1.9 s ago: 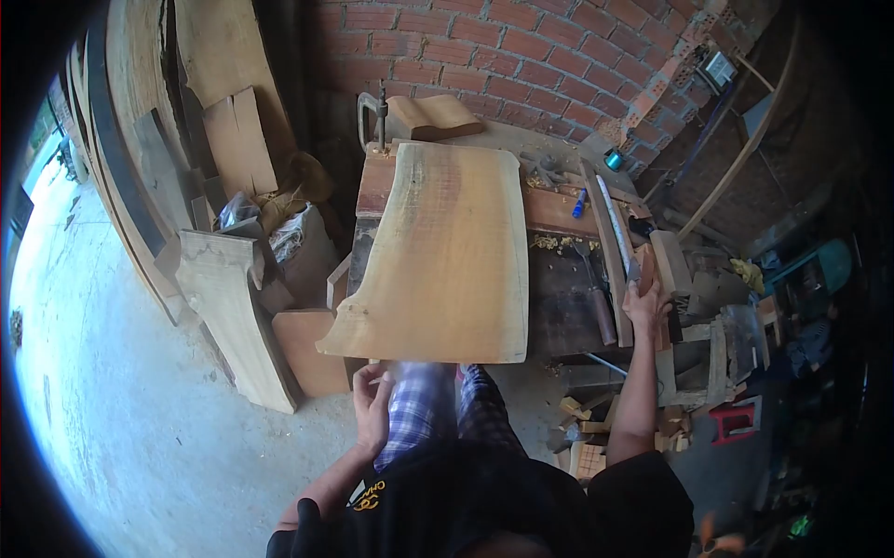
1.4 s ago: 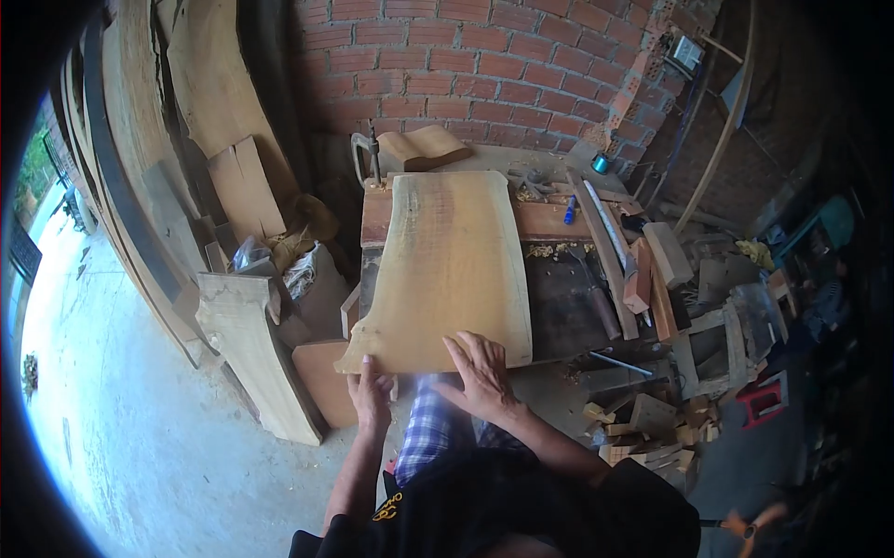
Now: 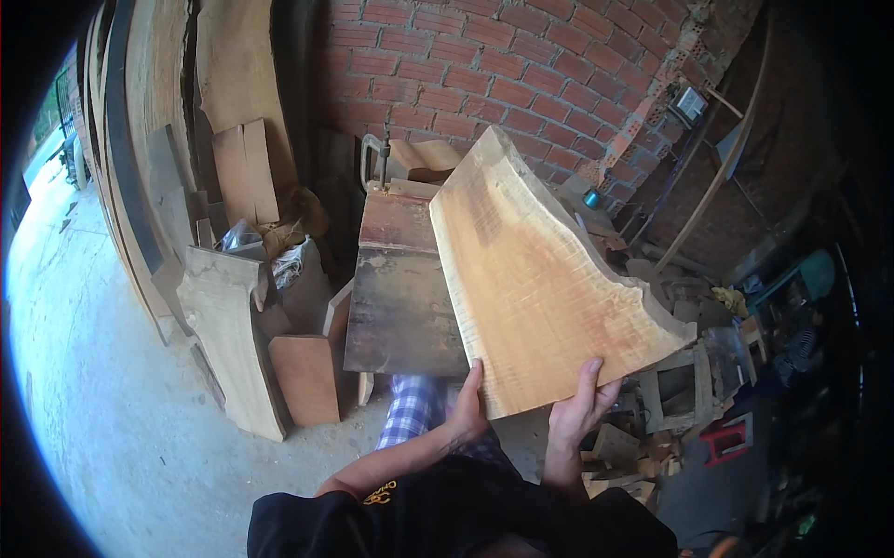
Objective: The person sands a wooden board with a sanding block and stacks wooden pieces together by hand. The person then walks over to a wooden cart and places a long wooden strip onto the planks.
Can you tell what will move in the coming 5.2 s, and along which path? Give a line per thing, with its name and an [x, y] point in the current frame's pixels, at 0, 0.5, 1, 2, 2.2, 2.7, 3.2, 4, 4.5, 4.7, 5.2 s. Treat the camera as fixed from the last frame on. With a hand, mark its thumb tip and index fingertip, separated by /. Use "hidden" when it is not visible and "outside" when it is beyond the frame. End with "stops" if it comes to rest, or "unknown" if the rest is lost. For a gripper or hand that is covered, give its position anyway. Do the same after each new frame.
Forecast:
wide live-edge wooden board: [538, 286] [473, 294] [469, 291] [457, 283] [457, 287] [453, 273] stops
reddish wooden sanding block: [617, 306] [617, 306] [617, 306] [617, 306] [617, 306] [617, 306] [617, 306] [617, 302] [616, 318] [586, 311] [498, 287]
left hand: [478, 363]/[503, 365] [447, 361]/[436, 365] [461, 358]/[442, 357] [450, 361]/[432, 334] [482, 380]/[479, 379] outside outside [584, 456]/[589, 428] [573, 354]/[573, 338] [566, 330]/[555, 316] [530, 265]/[525, 260]
right hand: [594, 364]/[605, 341] [564, 357]/[556, 342] [556, 363]/[539, 354] [510, 365]/[502, 387] [509, 374]/[503, 397] [531, 412]/[535, 420] [559, 407]/[560, 415] [611, 299]/[637, 299] [623, 305]/[633, 298] [593, 307]/[599, 284] [505, 305]/[506, 285]

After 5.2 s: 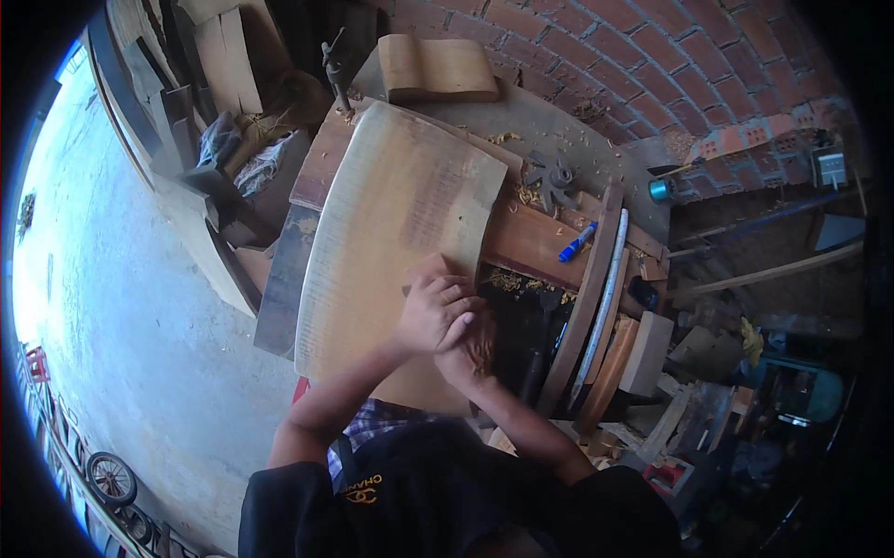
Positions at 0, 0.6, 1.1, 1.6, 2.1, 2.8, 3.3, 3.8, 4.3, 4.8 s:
reddish wooden sanding block: [447, 296] [439, 357] [410, 136] [422, 363] [376, 127] [448, 241] [458, 288] [485, 176] [438, 361] [393, 133]
left hand: [472, 317]/[478, 299] [465, 380]/[463, 356] [424, 119]/[419, 119] [455, 382]/[452, 369] [391, 110]/[386, 113] [477, 250]/[465, 247] [487, 293]/[475, 290] [517, 177]/[509, 176] [468, 362]/[456, 358] [421, 116]/[412, 125]
right hand: [437, 332]/[451, 305] [429, 388]/[440, 363] [404, 159]/[414, 127] [427, 389]/[436, 361] [373, 150]/[386, 118] [445, 279]/[459, 253] [447, 315]/[466, 289] [471, 206]/[497, 176] [433, 383]/[439, 361] [397, 159]/[403, 127]

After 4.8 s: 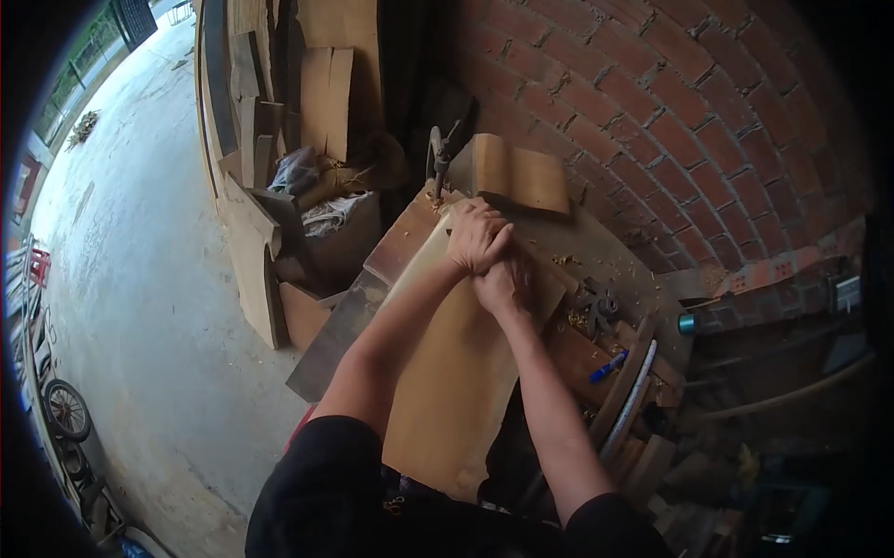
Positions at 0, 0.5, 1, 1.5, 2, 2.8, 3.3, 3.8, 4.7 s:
reddish wooden sanding block: [483, 240] [461, 443] [472, 228] [446, 443] [458, 456] [471, 480] [471, 480] [471, 480] [493, 267]
left hand: [512, 231]/[499, 236] [486, 449]/[472, 445] [499, 214]/[489, 218] [469, 433]/[462, 423] [467, 413]/[456, 407] [575, 437]/[563, 414] [520, 459]/[509, 444] [414, 528]/[412, 523] [513, 273]/[520, 264]
right hand: [477, 262]/[491, 235] [447, 458]/[458, 444] [462, 249]/[482, 220] [438, 461]/[451, 431] unknown

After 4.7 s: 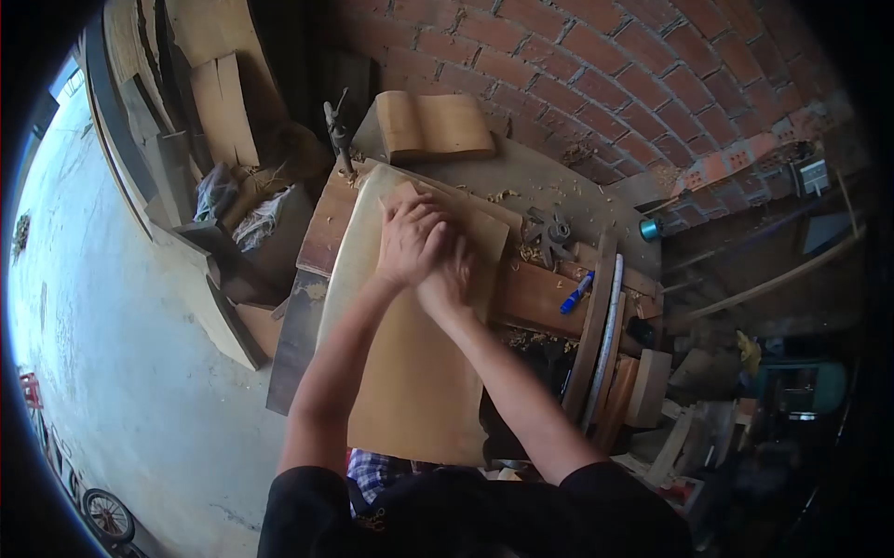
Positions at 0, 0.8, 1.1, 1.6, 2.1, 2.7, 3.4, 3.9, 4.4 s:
reddish wooden sanding block: [422, 226] [427, 460] [396, 306] [401, 256] [413, 469] [408, 207] [467, 355] [481, 271] [491, 301]
left hand: [443, 227]/[448, 216] [443, 457]/[431, 438] [414, 295]/[404, 286] [426, 241]/[411, 240] [425, 459]/[413, 450] [431, 184]/[420, 185] [489, 343]/[475, 340] [515, 274]/[504, 265] [524, 316]/[516, 305]
right hand: [416, 252]/[435, 225] [429, 464]/[427, 442] [399, 323]/[407, 297] [391, 282]/[408, 247] [416, 474]/[416, 449] [402, 228]/[418, 200] [459, 372]/[474, 349] [468, 300]/[490, 271] [470, 340]/[490, 315]

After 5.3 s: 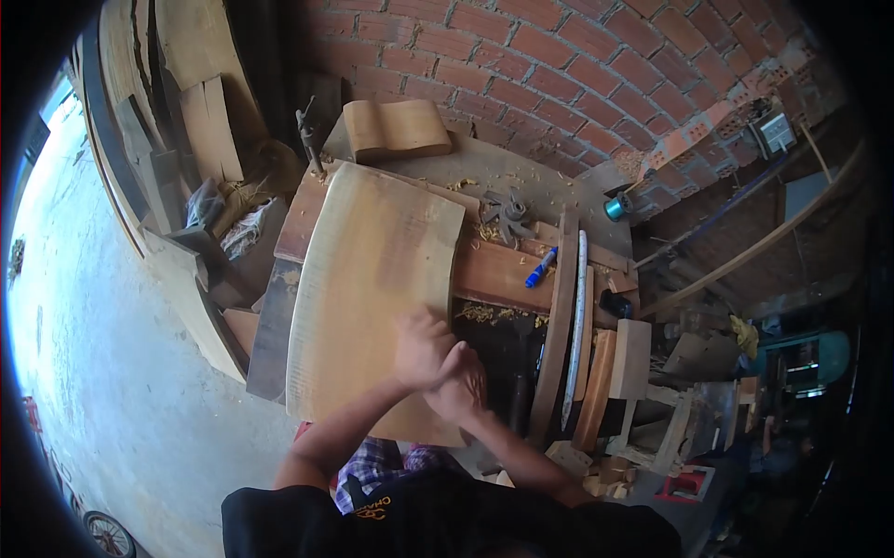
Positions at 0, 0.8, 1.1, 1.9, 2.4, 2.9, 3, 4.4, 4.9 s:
reddish wooden sanding block: [436, 349] [412, 401] [303, 381] [270, 395] [313, 423] [376, 444] [347, 409] [432, 217] [401, 365]
left hand: [462, 349]/[447, 347] [445, 404]/[431, 406] [317, 370]/[318, 375] [277, 370]/[281, 378] [327, 414]/[325, 416] [390, 436]/[383, 429] [362, 401]/[357, 395] [454, 207]/[445, 212] [420, 348]/[408, 354]
right hand: [425, 384]/[439, 351] [420, 438]/[426, 411] [328, 407]/[321, 374] [285, 405]/[286, 382] [337, 442]/[329, 412] [385, 460]/[380, 431] [357, 431]/[356, 398] [426, 244]/[440, 221] [402, 390]/[407, 369]

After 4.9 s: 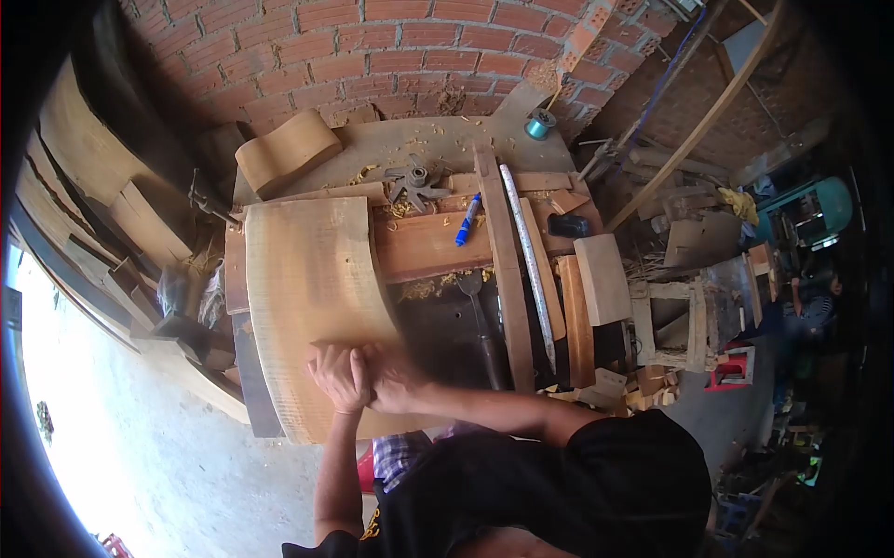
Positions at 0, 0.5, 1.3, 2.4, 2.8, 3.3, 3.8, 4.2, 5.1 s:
reddish wooden sanding block: [349, 371] [280, 260] [331, 200] [558, 246] [543, 225] [549, 232] stops
long brown wooden strip: [506, 268] [506, 268] [506, 268] [506, 268] [506, 268] [505, 274] [598, 273] [635, 300] [608, 276]
left hand: [357, 350]/[355, 358] [281, 233]/[286, 246] [342, 176]/[338, 182] [383, 352]/[358, 333] unknown
right hand: [367, 391]/[364, 370] [289, 282]/[292, 253] [333, 230]/[339, 197] [545, 268]/[569, 237] [528, 242]/[552, 217] [495, 314]/[511, 281] [596, 317]/[624, 293] [638, 333]/[649, 324] [615, 314]/[622, 305]

